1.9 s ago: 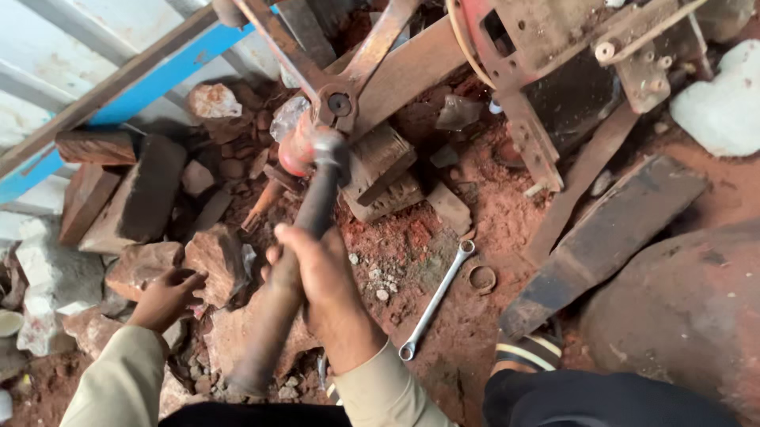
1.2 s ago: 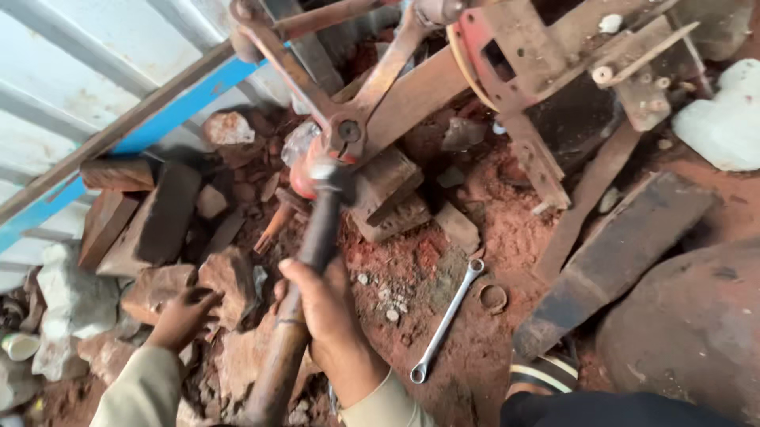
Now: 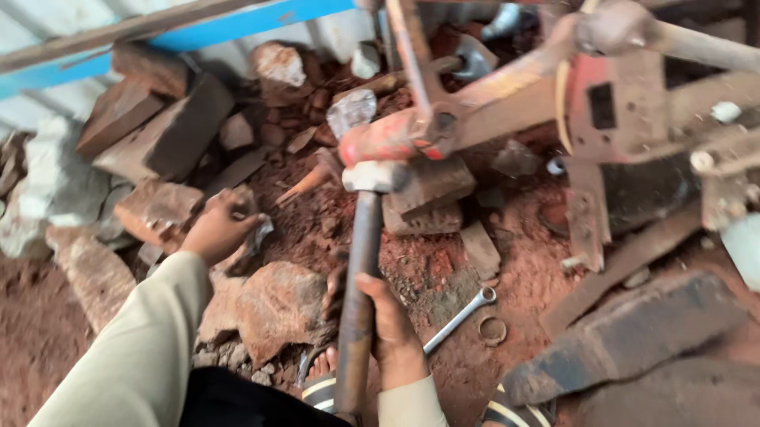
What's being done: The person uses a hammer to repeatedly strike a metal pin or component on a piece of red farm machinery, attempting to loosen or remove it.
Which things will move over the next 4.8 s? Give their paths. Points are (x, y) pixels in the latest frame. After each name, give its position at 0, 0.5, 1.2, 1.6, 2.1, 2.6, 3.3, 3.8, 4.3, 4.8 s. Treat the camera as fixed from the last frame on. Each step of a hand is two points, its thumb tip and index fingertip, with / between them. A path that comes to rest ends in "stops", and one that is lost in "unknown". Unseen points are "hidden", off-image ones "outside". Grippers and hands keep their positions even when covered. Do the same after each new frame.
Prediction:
hammer with long dark handle: (362, 273) (376, 222) (355, 275) (352, 291) (389, 292) (371, 276) (366, 302) (365, 290) (370, 306) (382, 290)
left hand: (260, 218)/(241, 210) (247, 209)/(225, 207) (261, 212)/(245, 208) (269, 215)/(253, 206) (276, 221)/(256, 213) (264, 223)/(248, 211) (268, 233)/(249, 228) (271, 230)/(257, 203) (275, 225)/(257, 209) (272, 223)/(252, 211)
right hand: (361, 283)/(341, 267) (377, 245)/(358, 247) (349, 271)/(347, 286) (345, 269)/(338, 285) (376, 278)/(387, 268) (350, 276)/(358, 273) (351, 285)/(358, 282) (336, 282)/(351, 268) (361, 288)/(362, 287) (352, 286)/(368, 276)

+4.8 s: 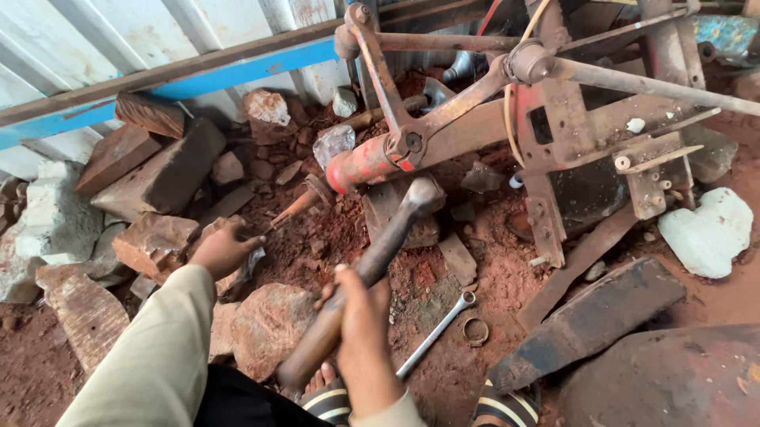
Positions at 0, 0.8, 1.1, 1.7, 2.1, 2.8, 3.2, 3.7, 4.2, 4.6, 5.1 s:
hammer with long dark handle: (362, 275) (347, 282) (363, 314) (381, 284) (359, 301) (375, 304) (402, 284) (395, 271) (383, 253) (357, 274) (354, 271)
left hand: (260, 241)/(241, 233) (260, 246)/(243, 230) (258, 237)/(243, 226) (261, 242)/(244, 229) (270, 236)/(261, 230) (308, 206)/(284, 192) (416, 137)/(388, 133) (406, 142)/(396, 136) stops
right hand: (336, 272)/(350, 266) (327, 280)/(332, 283) (358, 293)/(360, 295) (375, 256)/(373, 263) (354, 276)/(353, 280) (368, 286)/(370, 289) (398, 265)/(394, 272) (388, 257)/(396, 254) (375, 239)/(374, 243) (357, 256)/(350, 262) (356, 257)/(348, 260)

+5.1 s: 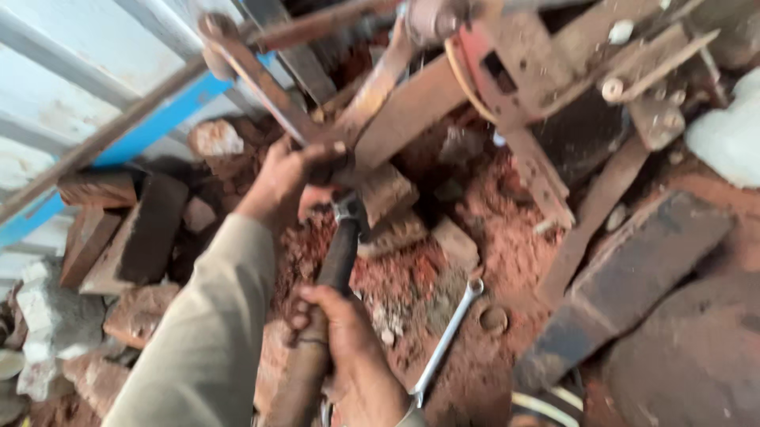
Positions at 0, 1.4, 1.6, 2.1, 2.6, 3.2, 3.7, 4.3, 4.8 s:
hammer with long dark handle: (324, 302) (360, 312) (395, 296) (415, 230) (407, 230) (388, 210) (388, 207) (413, 252) (401, 265)
left hand: (333, 140)/(329, 133) (333, 142)/(328, 135) (339, 142)/(328, 133) (336, 136)/(315, 121) (337, 136)/(315, 117) (339, 142)/(321, 122) (330, 141)/(304, 122) (334, 136)/(318, 120) (330, 145)/(309, 127)
right hand: (320, 287)/(315, 291) (346, 290)/(346, 295) (382, 274)/(384, 280) (388, 223)/(401, 211) (383, 226)/(394, 216) (379, 211)/(386, 198) (375, 224)/(387, 210) (392, 241)/(396, 222) (384, 237)/(404, 223)

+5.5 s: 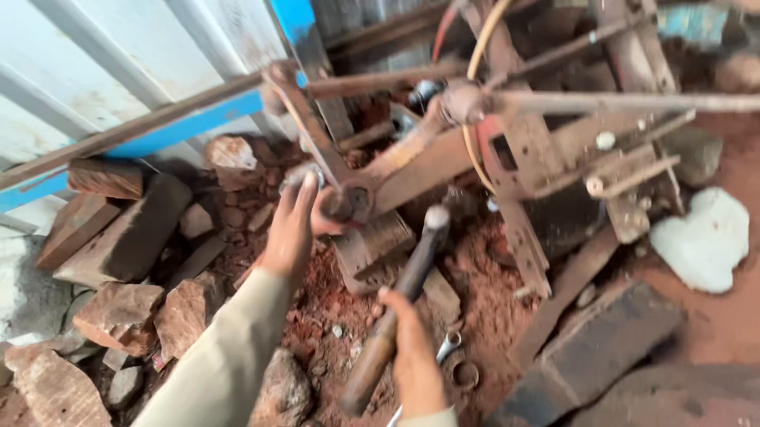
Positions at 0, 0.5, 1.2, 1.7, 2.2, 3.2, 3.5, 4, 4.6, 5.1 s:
hammer with long dark handle: (400, 302) (301, 317) (282, 263) (279, 259) (280, 266) (300, 254) (279, 253) (280, 261) (279, 255) (272, 251)
left hand: (312, 182)/(310, 176) (309, 395)/(305, 374) (286, 330)/(270, 309) (302, 313)/(287, 315) (285, 331)/(268, 310) (281, 343)/(253, 304) (284, 318)/(272, 321) (280, 322)/(263, 304) (276, 317)/(262, 308) (276, 305)/(259, 302)
right hand: (381, 294)/(383, 295) (275, 328)/(276, 330) (250, 284)/(249, 282) (259, 282)/(263, 290) (258, 287)/(260, 298) (268, 285)/(270, 291) (257, 274)/(255, 276) (257, 280)/(255, 290) (252, 274)/(250, 283) (251, 272)/(249, 281)

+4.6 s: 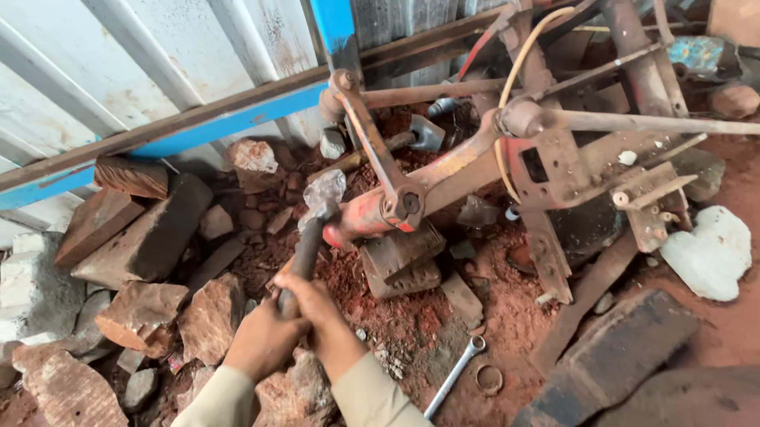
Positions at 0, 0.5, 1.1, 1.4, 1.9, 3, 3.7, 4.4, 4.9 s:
hammer with long dark handle: (304, 259) (297, 255) (303, 252) (316, 262) (317, 278) (334, 251) (315, 255) (308, 242) (331, 249)
left hand: (306, 319)/(287, 312) (305, 308)/(284, 306) (309, 318)/(292, 312) (309, 345)/(286, 312) (322, 338)/(292, 292) (324, 317)/(306, 291) (321, 325)/(297, 296) (314, 312)/(299, 278) (340, 314)/(300, 296)
right hand: (279, 278)/(276, 287) (276, 276)/(273, 285) (286, 276)/(286, 287) (283, 293)/(285, 300) (287, 310)/(291, 293) (331, 375)/(341, 377) (322, 390)/(337, 384) (326, 382)/(347, 374) (330, 388)/(341, 375)

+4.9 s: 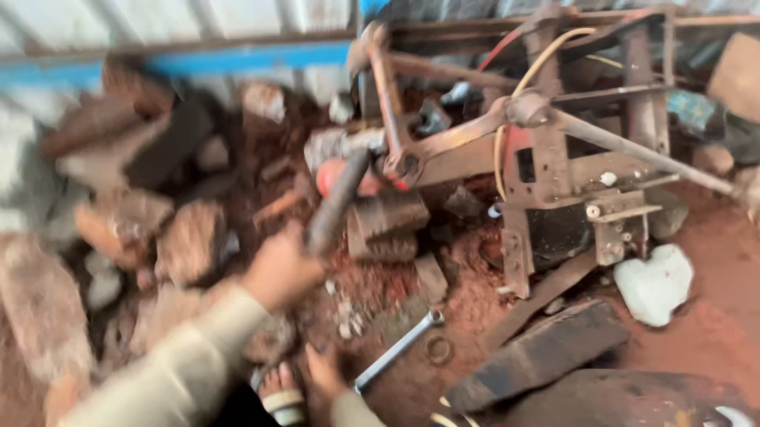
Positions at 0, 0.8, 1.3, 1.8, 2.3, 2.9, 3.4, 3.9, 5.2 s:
hammer with long dark handle: (336, 204) (305, 209) (341, 202) (348, 195) (253, 215) (268, 202) (275, 217) (308, 242) (349, 208)
left hand: (333, 262)/(300, 241) (301, 262)/(287, 243) (326, 261)/(311, 234) (338, 259)/(315, 240) (267, 250)/(255, 262) (286, 238)/(278, 240) (283, 268)/(266, 258) (305, 315)/(291, 289) (333, 273)/(307, 255)
right hand: (305, 337)/(316, 329) (312, 346)/(330, 339) (322, 344)/(330, 340) (321, 346)/(335, 342) (313, 348)/(324, 348) (320, 340)/(329, 343) (310, 322)/(313, 330) (316, 241)/(324, 233) (338, 312)/(335, 318)

